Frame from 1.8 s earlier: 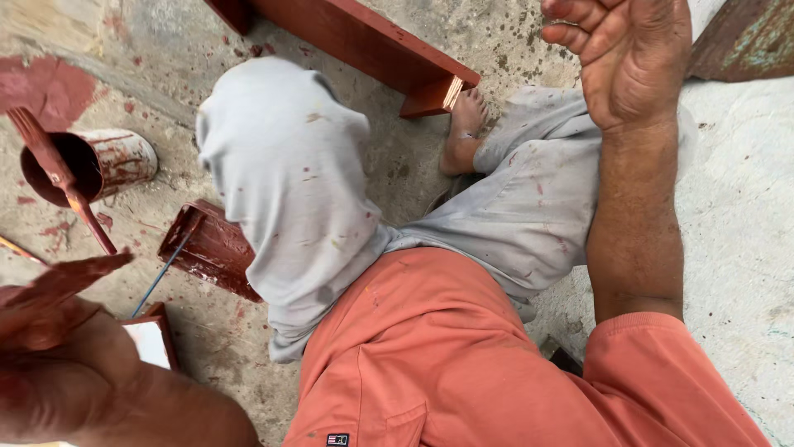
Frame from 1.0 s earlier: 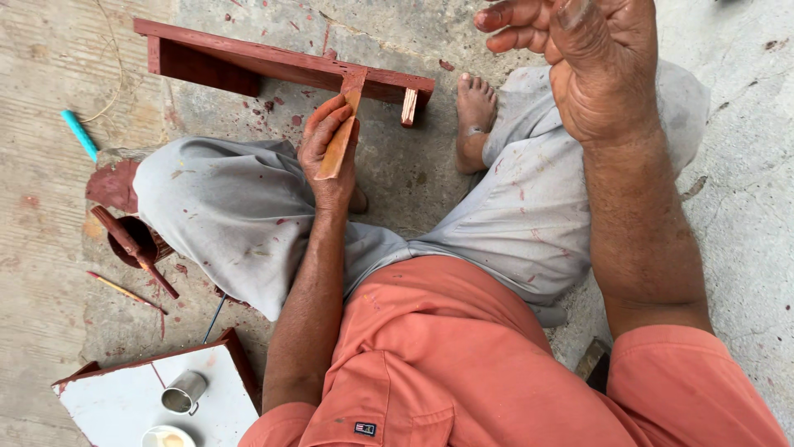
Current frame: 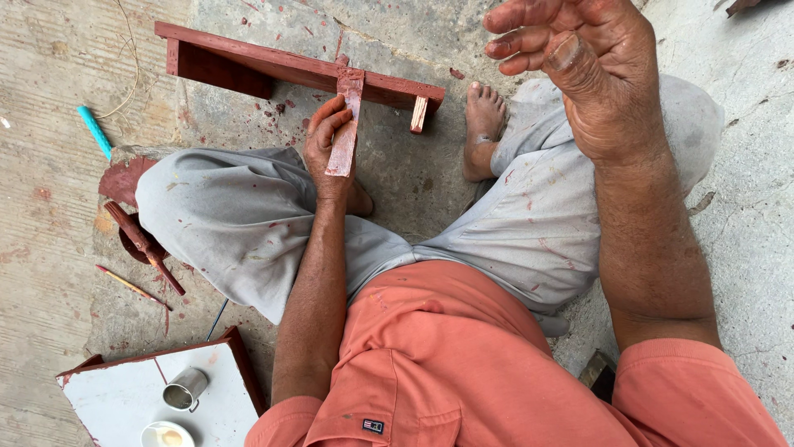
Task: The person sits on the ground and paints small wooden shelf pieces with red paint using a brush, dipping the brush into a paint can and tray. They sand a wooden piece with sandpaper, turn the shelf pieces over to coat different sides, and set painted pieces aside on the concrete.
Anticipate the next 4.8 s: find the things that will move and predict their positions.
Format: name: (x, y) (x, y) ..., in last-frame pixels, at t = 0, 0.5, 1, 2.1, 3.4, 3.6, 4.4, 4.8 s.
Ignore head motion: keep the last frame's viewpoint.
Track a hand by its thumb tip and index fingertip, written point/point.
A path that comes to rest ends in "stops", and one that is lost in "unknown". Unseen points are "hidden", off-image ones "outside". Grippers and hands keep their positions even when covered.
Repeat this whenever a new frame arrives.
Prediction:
flat metal putty scraper: (345, 122) (337, 126) (342, 124) (344, 139) (395, 121) (331, 93) (403, 131) (405, 130)
left hand: (356, 124)/(350, 112) (347, 126)/(340, 114) (350, 131)/(343, 116) (352, 138)/(345, 128) (390, 129)/(389, 104) (340, 95)/(335, 76) (397, 137)/(406, 114) (398, 137)/(406, 114)
right hand: (563, 55)/(532, 15) (552, 55)/(528, 8) (541, 62)/(524, 2) (517, 74)/(510, 6) (507, 87)/(510, 20) (510, 85)/(510, 17) (512, 82)/(521, 11) (504, 86)/(514, 15)

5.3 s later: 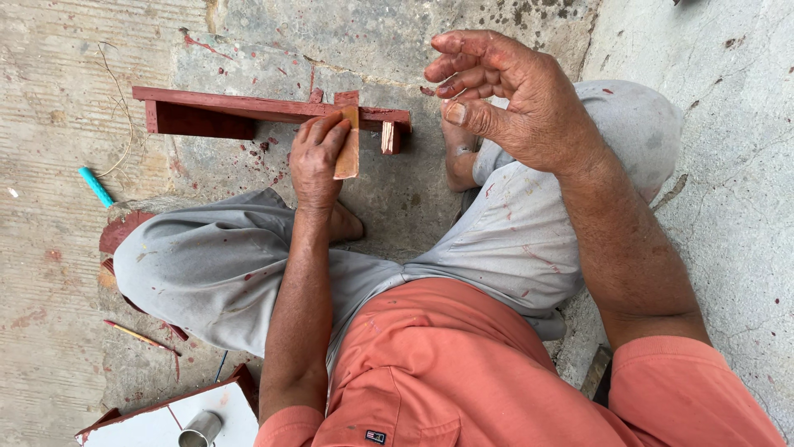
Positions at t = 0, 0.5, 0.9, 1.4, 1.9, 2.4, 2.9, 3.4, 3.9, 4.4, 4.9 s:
flat metal putty scraper: (347, 135) (372, 152) (364, 152) (341, 150) (92, 165) (234, 155) (259, 149) (263, 148) (262, 147) (268, 144) (266, 139)
left hand: (346, 142)/(346, 120) (366, 161)/(370, 137) (361, 164)/(365, 138) (349, 151)/(350, 133) (129, 159)/(105, 149) (241, 158)/(230, 137) (264, 160)/(257, 134) (263, 157)/(260, 133) (264, 155)/(262, 132) (270, 153)/(267, 129) (270, 146)/(264, 124)
right hand: (450, 116)/(445, 51) (448, 118)/(444, 51) (449, 117)/(445, 50) (446, 117)/(442, 46) (454, 108)/(444, 43) (397, 124)/(377, 62) (385, 131)/(368, 76) (389, 152)/(377, 106) (397, 155)/(381, 96) (405, 154)/(392, 97) (406, 160)/(394, 102)

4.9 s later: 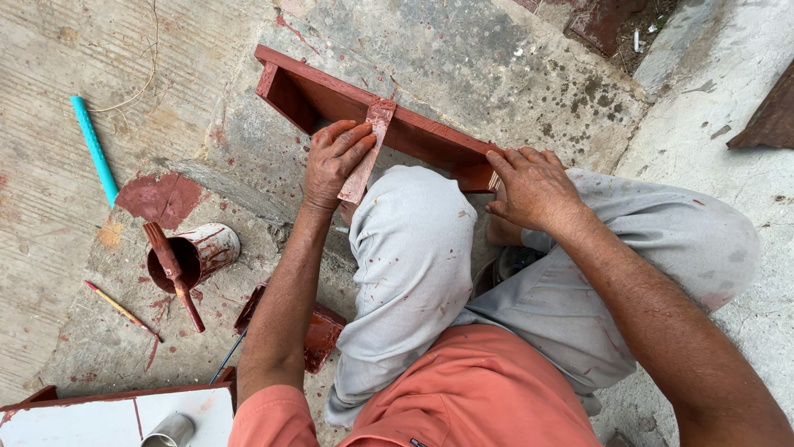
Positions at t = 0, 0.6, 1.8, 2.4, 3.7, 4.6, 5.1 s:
flat metal putty scraper: (367, 150) (352, 133) (379, 142) (381, 143) (230, 369) (295, 347) hidden
red-handled paintbrush: (174, 274) (174, 274) (174, 274) (174, 274) (174, 274) (173, 278) (282, 252)
left hand: (367, 158)/(373, 136) (353, 140)/(355, 121) (369, 149)/(376, 127) (381, 152)/(382, 134) (248, 357)/(246, 354) (190, 306)/(183, 311) unknown
right hand: (490, 211)/(494, 154) (487, 216)/(490, 158) (492, 228)/(483, 163) (497, 190)/(490, 158) (536, 167)/(542, 112) (555, 186)/(571, 127) (564, 197)/(589, 137)

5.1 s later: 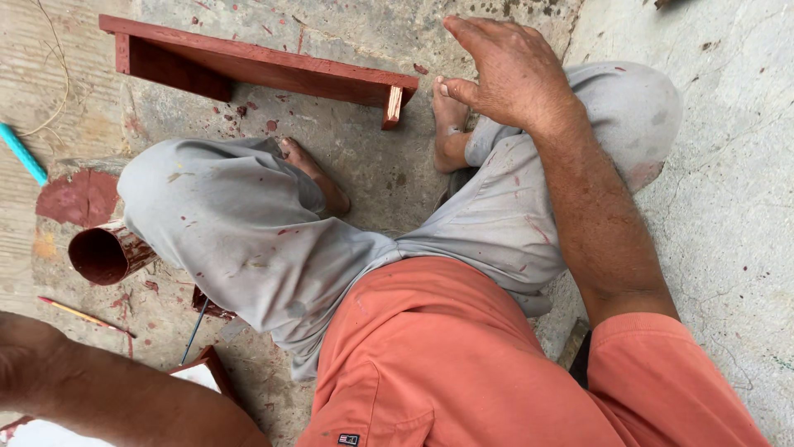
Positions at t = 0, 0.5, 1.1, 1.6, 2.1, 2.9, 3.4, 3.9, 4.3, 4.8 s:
red-handled paintbrush: (191, 213) (305, 141) (376, 128) (399, 138) (391, 131) (391, 127) (384, 131) (379, 94) (347, 92) (301, 90)
red wooden shelf piece with plywood top: (257, 68) (257, 68) (273, 75) (270, 77) (262, 75) (252, 69) (253, 69) (254, 71) (257, 71) (270, 73)
right hand: (446, 89)/(452, 16) (437, 77)/(446, 10) (423, 86)/(438, 13) (419, 97)/(431, 26) (407, 87)/(414, 32) (413, 98)/(403, 88) (413, 97)/(403, 87) (415, 96)/(403, 82) (417, 96)/(404, 84) (425, 94)/(410, 82)

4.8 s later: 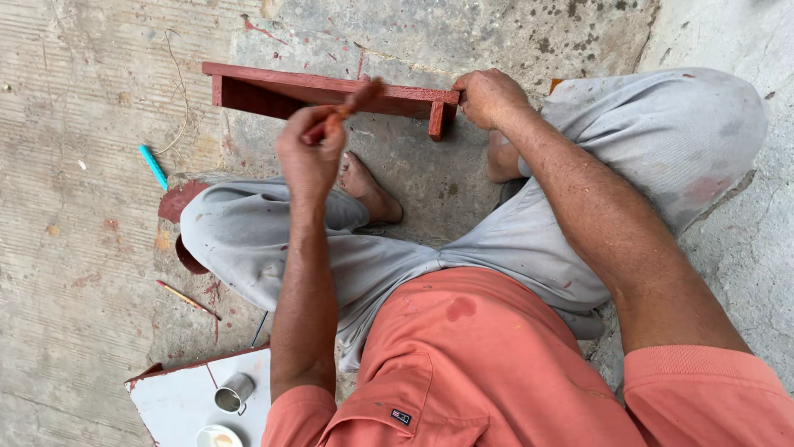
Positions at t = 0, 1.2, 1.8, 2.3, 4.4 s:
red-handled paintbrush: (342, 110) (246, 95) (208, 96) (177, 90) hidden
red wooden shelf piece with plywood top: (330, 94) (339, 95) (340, 94) (340, 93) (344, 85)
left hand: (333, 117)/(326, 110) (231, 74)/(230, 77) (191, 72)/(197, 79) (166, 63)/(168, 71) (118, 278)/(131, 255)

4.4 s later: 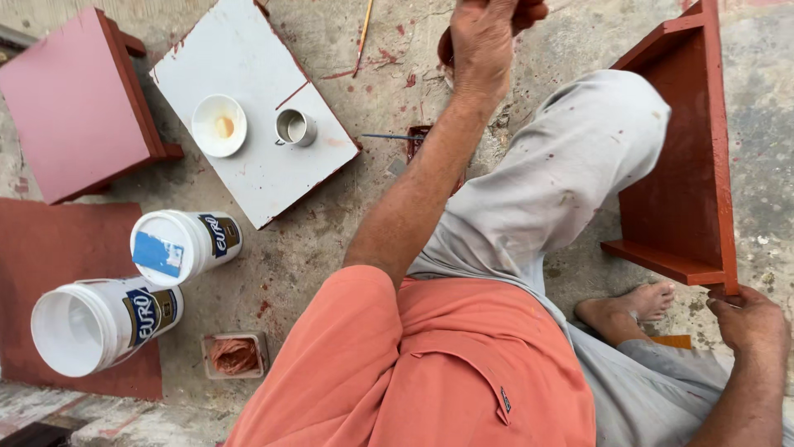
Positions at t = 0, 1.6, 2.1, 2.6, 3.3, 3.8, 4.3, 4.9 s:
red-handled paintbrush: hidden hidden hidden (438, 43) (402, 33) (562, 61) outside (699, 276)
red wooden shelf piece with plywood top: (680, 155) (703, 259) (699, 236) (662, 200) (630, 125) stops
right hand: (704, 296)/(715, 283) (718, 307)/(722, 299) (710, 318)/(727, 304) (701, 307)/(725, 283) (667, 308)/(697, 285) (769, 316)/(774, 314) unknown

